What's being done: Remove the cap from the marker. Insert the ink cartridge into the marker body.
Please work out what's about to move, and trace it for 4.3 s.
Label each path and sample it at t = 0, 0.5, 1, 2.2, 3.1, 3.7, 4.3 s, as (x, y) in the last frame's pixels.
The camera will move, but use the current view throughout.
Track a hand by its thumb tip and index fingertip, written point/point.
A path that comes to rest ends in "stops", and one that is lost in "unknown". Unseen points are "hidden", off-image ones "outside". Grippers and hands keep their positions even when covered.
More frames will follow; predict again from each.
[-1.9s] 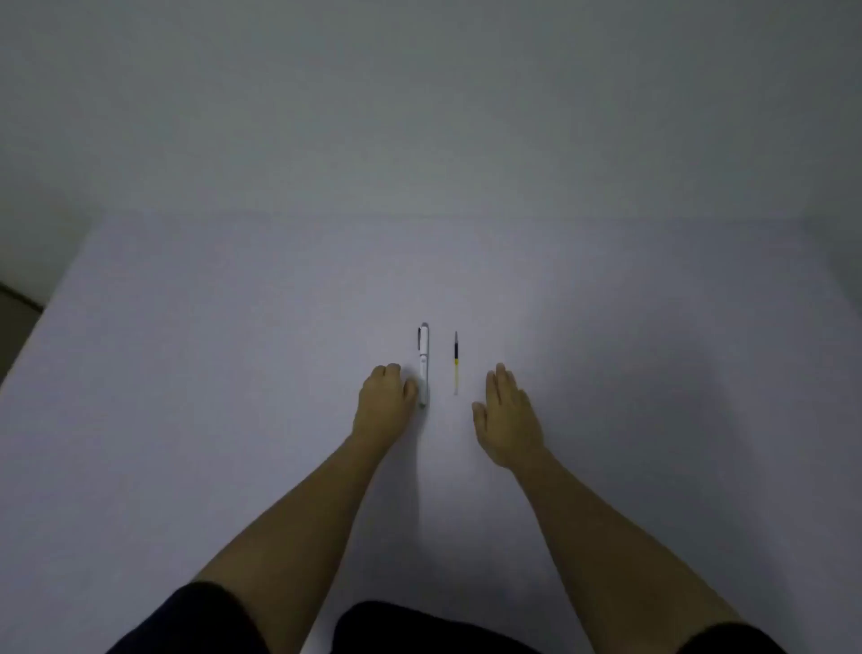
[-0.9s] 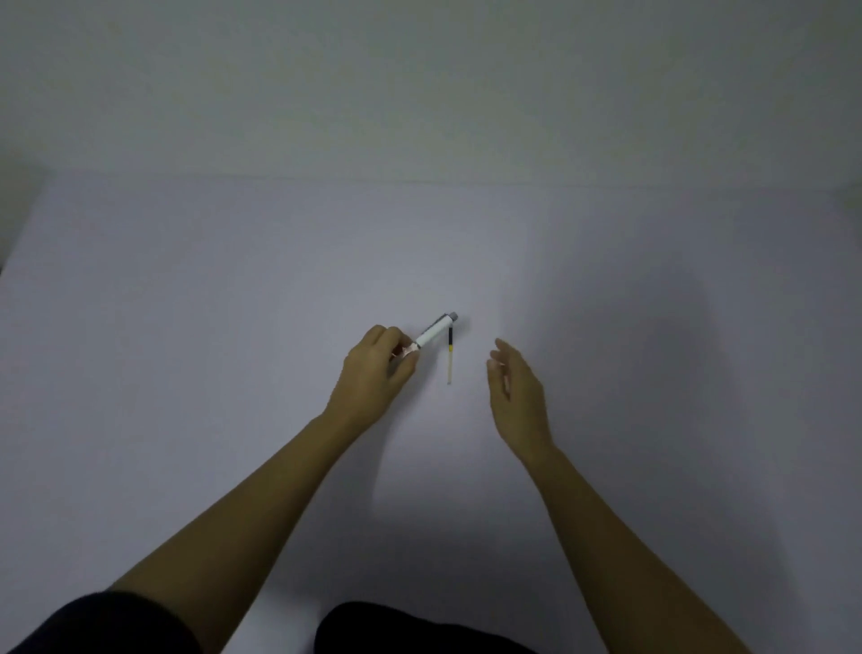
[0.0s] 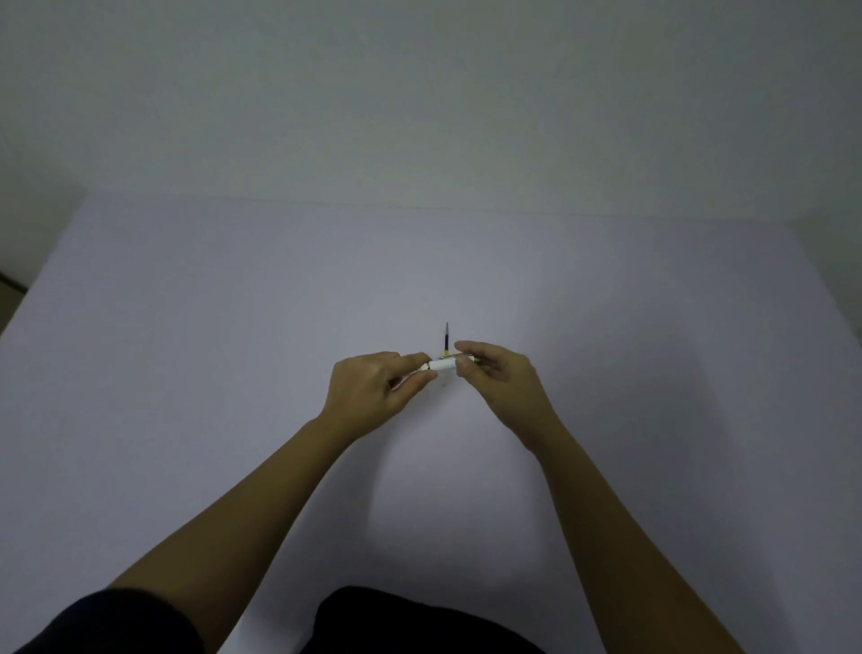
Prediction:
white marker body: (408, 373) (395, 371) (402, 359) (434, 366) (435, 364) stops
white marker cap with clip: (448, 363) (478, 387) (476, 398) stops
silver marker tip section: hidden (425, 359) (430, 345) (470, 363) (473, 363) (480, 357) (479, 354)
left hand: (432, 368)/(434, 358) (412, 367)/(407, 353) (417, 352)/(411, 348) (431, 366)/(426, 373) (431, 366)/(427, 367) stops
right hand: (462, 361)/(454, 349) (492, 381)/(489, 367) (482, 386)/(484, 376) (458, 359)/(462, 366) (466, 348)/(472, 376) (463, 365)/(464, 358) (462, 359)/(472, 357)

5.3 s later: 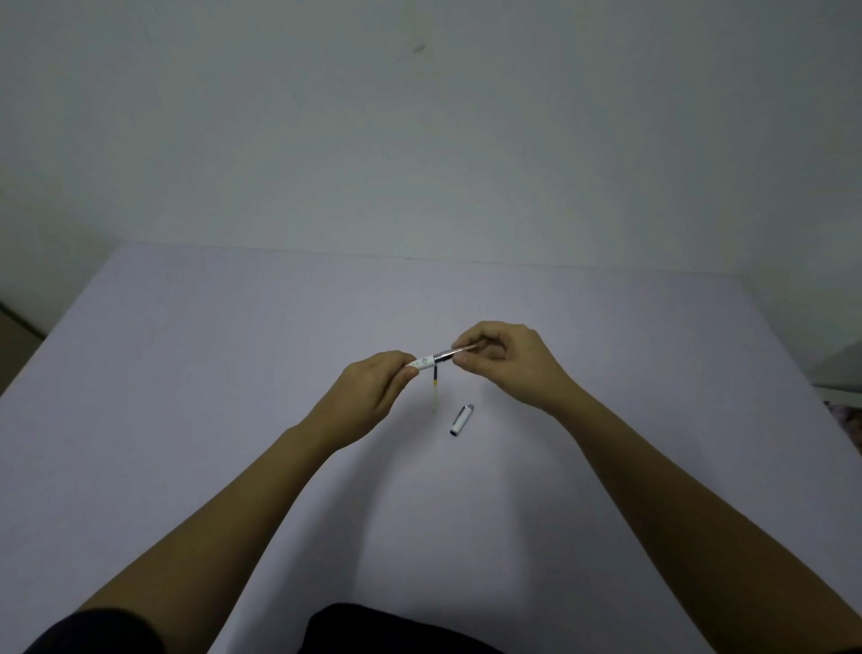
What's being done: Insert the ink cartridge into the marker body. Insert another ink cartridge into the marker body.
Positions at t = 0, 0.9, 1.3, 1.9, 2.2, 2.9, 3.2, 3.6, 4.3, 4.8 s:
white marker body: (416, 364) (404, 365) (407, 361) (409, 361) (418, 360) (398, 344) (394, 347) (395, 344) (384, 340) (397, 352)
silver marker tip section: (454, 352) (485, 383) (473, 425) stops
white ink cartridge: hidden (426, 341) (429, 340) (432, 341) (440, 335) (450, 383) stops
black and yellow ink cartridge: (435, 382) (435, 382) (435, 382) (435, 382) (435, 382) (435, 382) (435, 382) (435, 382) (428, 371) (449, 338)
left hand: (413, 365)/(416, 369) (394, 370)/(410, 380) (398, 364)/(415, 372) (403, 364)/(419, 371) (411, 365)/(424, 372) (391, 346)/(400, 353) (389, 348)/(397, 355) (389, 346)/(397, 352) (378, 343)/(386, 349) (391, 354)/(400, 357)
right hand: (453, 354)/(453, 352) (483, 384)/(485, 381) (473, 417)/(483, 419) (464, 380)/(464, 381) (439, 338)/(434, 330) (446, 367)/(452, 364) (445, 368)/(450, 366) (443, 363)/(447, 363) (433, 368)/(434, 363) (455, 337)/(457, 334)

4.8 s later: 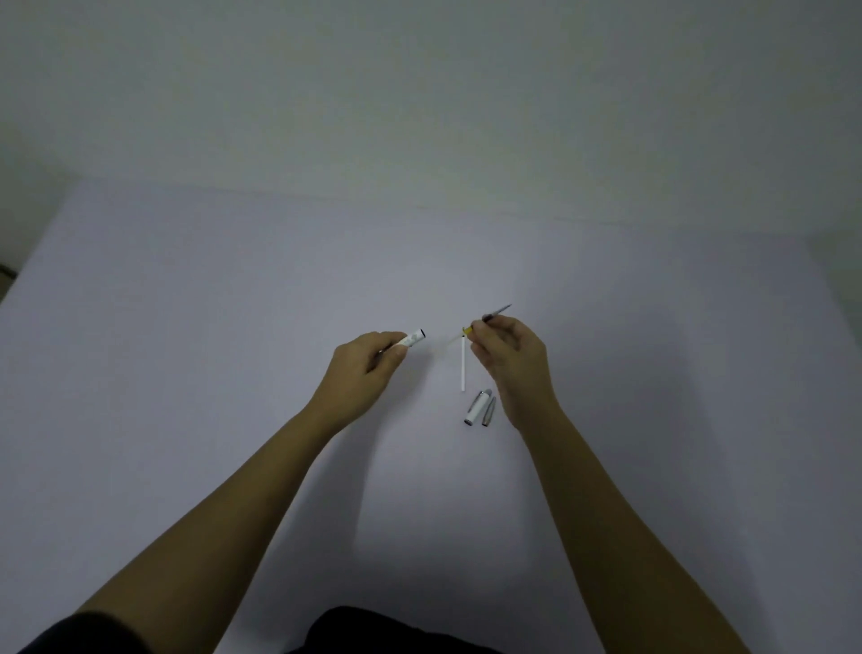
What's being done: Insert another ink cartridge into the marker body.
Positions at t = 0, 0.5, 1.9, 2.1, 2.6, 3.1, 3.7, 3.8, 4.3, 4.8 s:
white marker body: (407, 341) (426, 359) (431, 344) (430, 345) (415, 364) (416, 374) (424, 375) (426, 374) stops
silver marker tip section: (489, 411) (489, 411) (489, 411) (490, 414) (501, 370) (503, 352) (486, 364) (485, 369) (481, 376) (476, 374)
black and yellow ink cartridge: (471, 329) (502, 335) (461, 335) (459, 334) (444, 353) (446, 365) (454, 370) (454, 370) hidden hidden
left hand: (400, 344)/(410, 345) (418, 365)/(433, 357) (422, 347)/(431, 342) (421, 348)/(429, 344) (408, 365)/(415, 360) (408, 376)/(416, 370) (416, 376)/(426, 371) (413, 375)/(426, 377) (423, 378)/(436, 369) (421, 374)/(437, 369)
right hand: (477, 324)/(481, 322) (510, 327)/(515, 322) (505, 396)/(514, 395) (492, 405)/(509, 409) (507, 366)/(505, 363) (517, 347)/(513, 344) (496, 360)/(496, 356) (495, 368)/(497, 362) (486, 373)/(487, 370) (488, 362)/(485, 368)

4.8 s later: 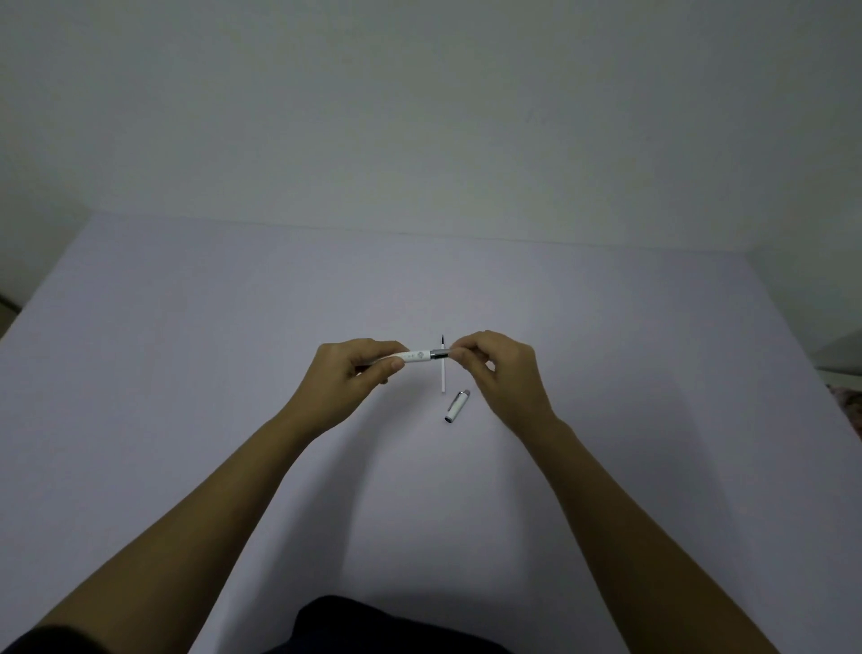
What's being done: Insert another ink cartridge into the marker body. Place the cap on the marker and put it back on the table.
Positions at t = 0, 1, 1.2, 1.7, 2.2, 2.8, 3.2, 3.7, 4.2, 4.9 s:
white marker body: (407, 356) (408, 354) (409, 352) (408, 354) (407, 349) (408, 349) (408, 348) (401, 342) (388, 336) (392, 351)
white marker cap with clip: (457, 406) (457, 406) (457, 406) (457, 406) (457, 406) (457, 406) (457, 406) (457, 406) (460, 407) (465, 349)
silver marker tip section: (444, 353) (444, 352) (450, 348) (449, 350) (448, 345) (451, 345) (450, 343) (441, 333) (427, 327) (432, 343)
left hand: (398, 357)/(412, 353) (401, 355)/(414, 350) (399, 353)/(414, 345) (397, 355)/(410, 346) (396, 353)/(410, 342) (397, 352)/(411, 341) (397, 351)/(411, 340) (389, 344)/(402, 335) (379, 340)/(391, 332) (385, 354)/(396, 348)
right hand: (456, 347)/(454, 353) (446, 346)/(444, 352) (440, 353)/(446, 341) (440, 352)/(442, 342) (442, 350)/(444, 341) (444, 347)/(447, 342) (439, 346)/(444, 337) (476, 317)/(468, 311) (462, 397)/(472, 396) (468, 342)/(469, 337)

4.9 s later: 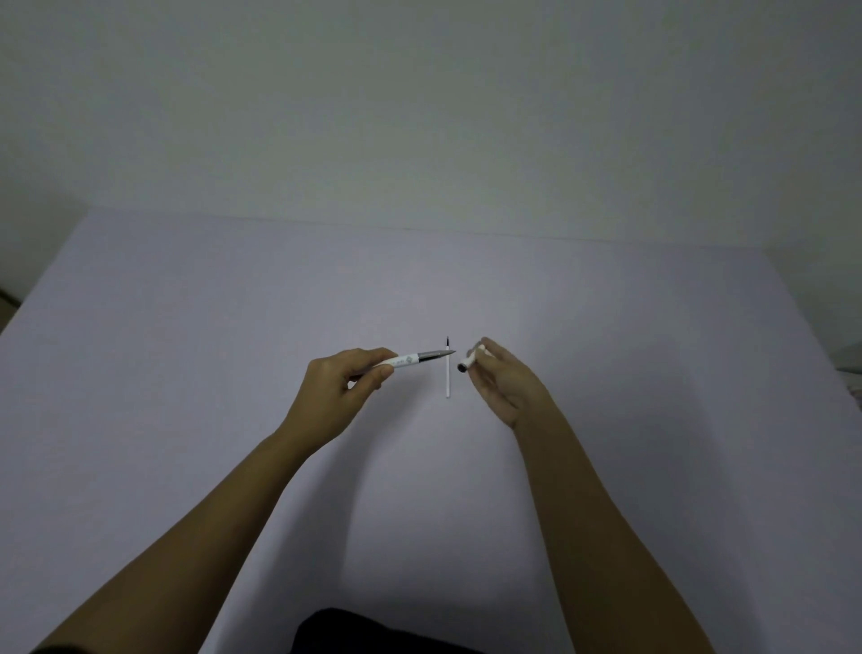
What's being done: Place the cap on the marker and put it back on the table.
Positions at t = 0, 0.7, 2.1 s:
white marker cap with clip: (471, 357) (459, 340) (411, 338)
left hand: (387, 365)/(399, 357) (373, 361)/(383, 354) (411, 374)/(407, 391)
right hand: (475, 348)/(476, 343) (480, 334)/(477, 327) (464, 388)/(473, 362)

